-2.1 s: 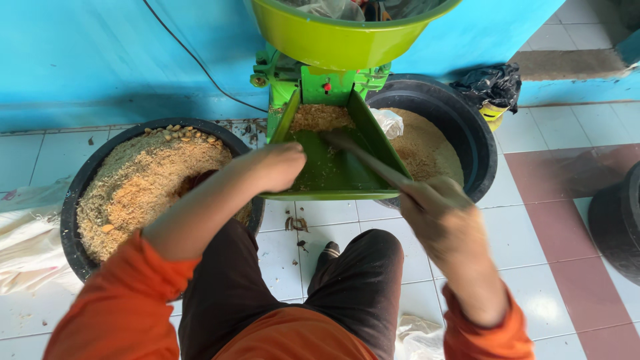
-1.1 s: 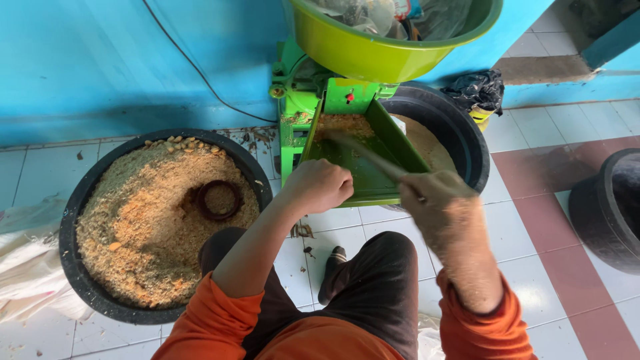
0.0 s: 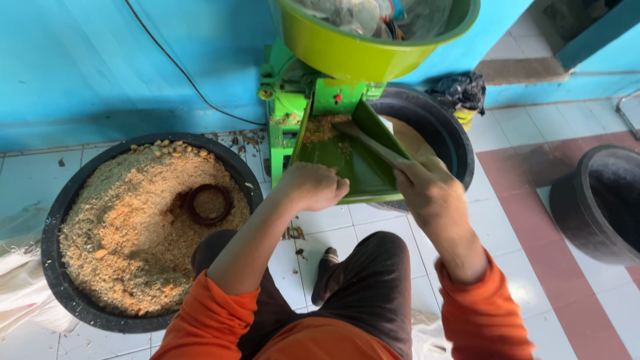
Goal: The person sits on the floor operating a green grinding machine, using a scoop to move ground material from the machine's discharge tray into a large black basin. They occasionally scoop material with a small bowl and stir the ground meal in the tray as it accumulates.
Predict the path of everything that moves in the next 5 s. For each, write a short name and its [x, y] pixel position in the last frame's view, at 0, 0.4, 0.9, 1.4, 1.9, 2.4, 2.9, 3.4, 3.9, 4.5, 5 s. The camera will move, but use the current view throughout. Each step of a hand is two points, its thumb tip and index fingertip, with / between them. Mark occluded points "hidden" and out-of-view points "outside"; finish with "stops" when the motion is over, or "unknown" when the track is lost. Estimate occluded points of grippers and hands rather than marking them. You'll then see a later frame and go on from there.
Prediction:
wooden spatula: [380, 150] [376, 162] [373, 177] [352, 162] [372, 154] [376, 150] [371, 154] [354, 157] [366, 158] [368, 162] [373, 154]
left hand: [343, 180]/[323, 193] [346, 184]/[323, 199] [337, 201]/[315, 204] [338, 199]/[316, 205] [344, 194]/[341, 192] [340, 189]/[323, 200] [333, 190]/[315, 202] stops
right hand: [399, 173]/[399, 163] [433, 180]/[427, 172] [403, 208]/[414, 197] [361, 195]/[366, 187] [384, 186]/[386, 175] [401, 184]/[399, 172] [391, 182]/[393, 172] [367, 191]/[370, 182] [386, 195]/[385, 184] [388, 193]/[386, 180] [390, 184]/[386, 171]

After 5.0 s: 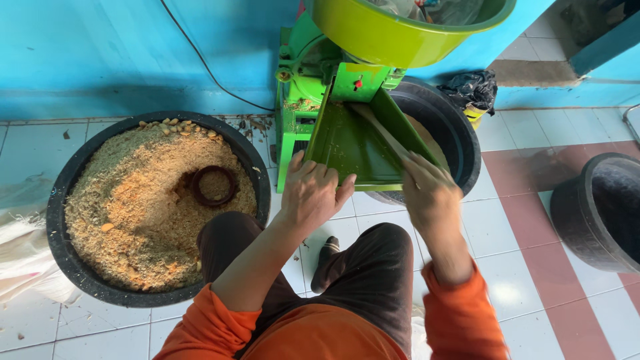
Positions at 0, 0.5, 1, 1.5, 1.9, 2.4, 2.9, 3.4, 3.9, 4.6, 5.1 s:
wooden spatula: [393, 143] [387, 144] [396, 146] [422, 155] [582, 198] hidden hidden hidden hidden hidden hidden
small black bowl with red inside: [214, 185] [214, 185] [214, 185] [214, 185] [214, 185] [214, 185] [214, 185] [218, 186] [204, 215] [175, 232] [173, 226]
left hand: [353, 178]/[329, 186] [352, 177]/[329, 186] [352, 177]/[329, 185] [346, 173]/[332, 166] [332, 152]/[316, 120] [328, 220]/[311, 188] [143, 218]/[122, 215] [153, 235]/[144, 233] [196, 240]/[179, 215] [173, 250]/[142, 242] [164, 245]/[140, 237]
right hand: [407, 174]/[405, 161] [400, 174]/[399, 160] [412, 174]/[413, 161] [463, 184]/[469, 182] [589, 219]/[592, 216] [492, 186]/[510, 179] [220, 215]/[216, 204] [204, 193]/[198, 185] [231, 214]/[207, 205] [177, 190]/[185, 185] [195, 224]/[204, 217]

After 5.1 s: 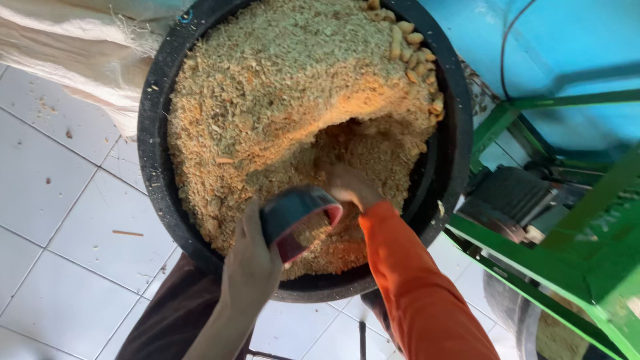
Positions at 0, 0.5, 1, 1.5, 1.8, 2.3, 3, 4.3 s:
small black bowl with red inside: [300, 222] [293, 203] [286, 195] [343, 230] [355, 146] [336, 142] [364, 143] [340, 179]
left hand: [272, 239]/[252, 199] [263, 218]/[238, 178] [256, 208]/[229, 170] [308, 227]/[300, 186] [324, 237]/[294, 198] [316, 252]/[292, 211] [325, 256]/[303, 212] [342, 269]/[327, 227]
right hand: [309, 182]/[321, 169] [361, 221]/[374, 206] [356, 240]/[359, 236] [352, 232]/[351, 213] [374, 159]/[374, 126] [341, 159]/[330, 121] [363, 164]/[360, 124] [346, 187]/[350, 151]

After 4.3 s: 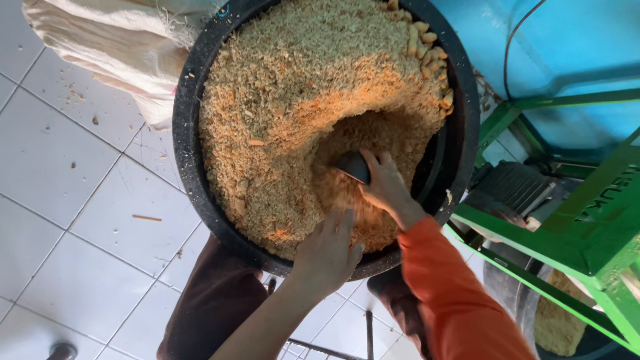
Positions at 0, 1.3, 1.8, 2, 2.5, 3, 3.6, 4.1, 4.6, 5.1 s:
small black bowl with red inside: [354, 168] [356, 162] [365, 174] [370, 171] [372, 174] [399, 191] outside outside outside outside
left hand: [360, 247]/[346, 209] [351, 247]/[339, 210] [340, 208]/[326, 180] [363, 201]/[344, 162] [389, 228]/[366, 169] outside/[449, 308] unknown
right hand: [360, 175]/[364, 142] [358, 164]/[354, 144] [395, 178]/[397, 156] [401, 190]/[399, 165] [426, 219]/[405, 191] [534, 330]/[474, 273] outside outside outside outside

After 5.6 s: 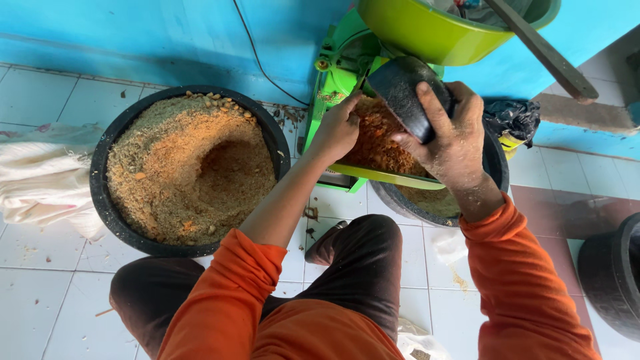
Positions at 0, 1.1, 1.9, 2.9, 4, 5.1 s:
small black bowl with red inside: [408, 97] [264, 146] [231, 165] stops
left hand: [357, 114]/[360, 86] [171, 173]/[163, 155] [165, 173]/[203, 174] [365, 142]/[361, 129] [339, 131]/[340, 136] [361, 119]/[360, 122]
right hand: [391, 142]/[419, 89] [245, 170]/[252, 123] [214, 212]/[209, 192] [388, 159]/[379, 141] [404, 121]/[402, 116] outside

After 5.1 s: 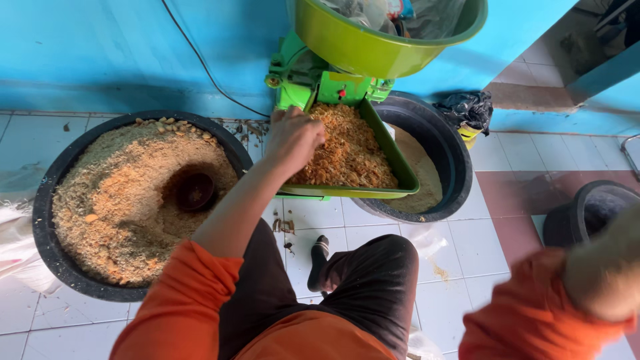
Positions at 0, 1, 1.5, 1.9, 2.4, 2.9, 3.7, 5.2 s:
wooden spatula: hidden [392, 139] [389, 134] [373, 138] [396, 143] [374, 141] [405, 141] [420, 153]
left hand: [319, 134]/[318, 137] [325, 127]/[312, 128] [321, 133]/[309, 139] [319, 136]/[312, 130] [321, 139]/[311, 142] [323, 143]/[304, 156] [323, 139]/[322, 130] [324, 140]/[322, 134]
right hand: [606, 224]/[615, 213] [405, 147]/[431, 148] [401, 143]/[428, 144] [380, 151]/[406, 152] [404, 151]/[431, 155] [386, 159]/[411, 162] [413, 150]/[440, 149] [455, 159]/[478, 162]

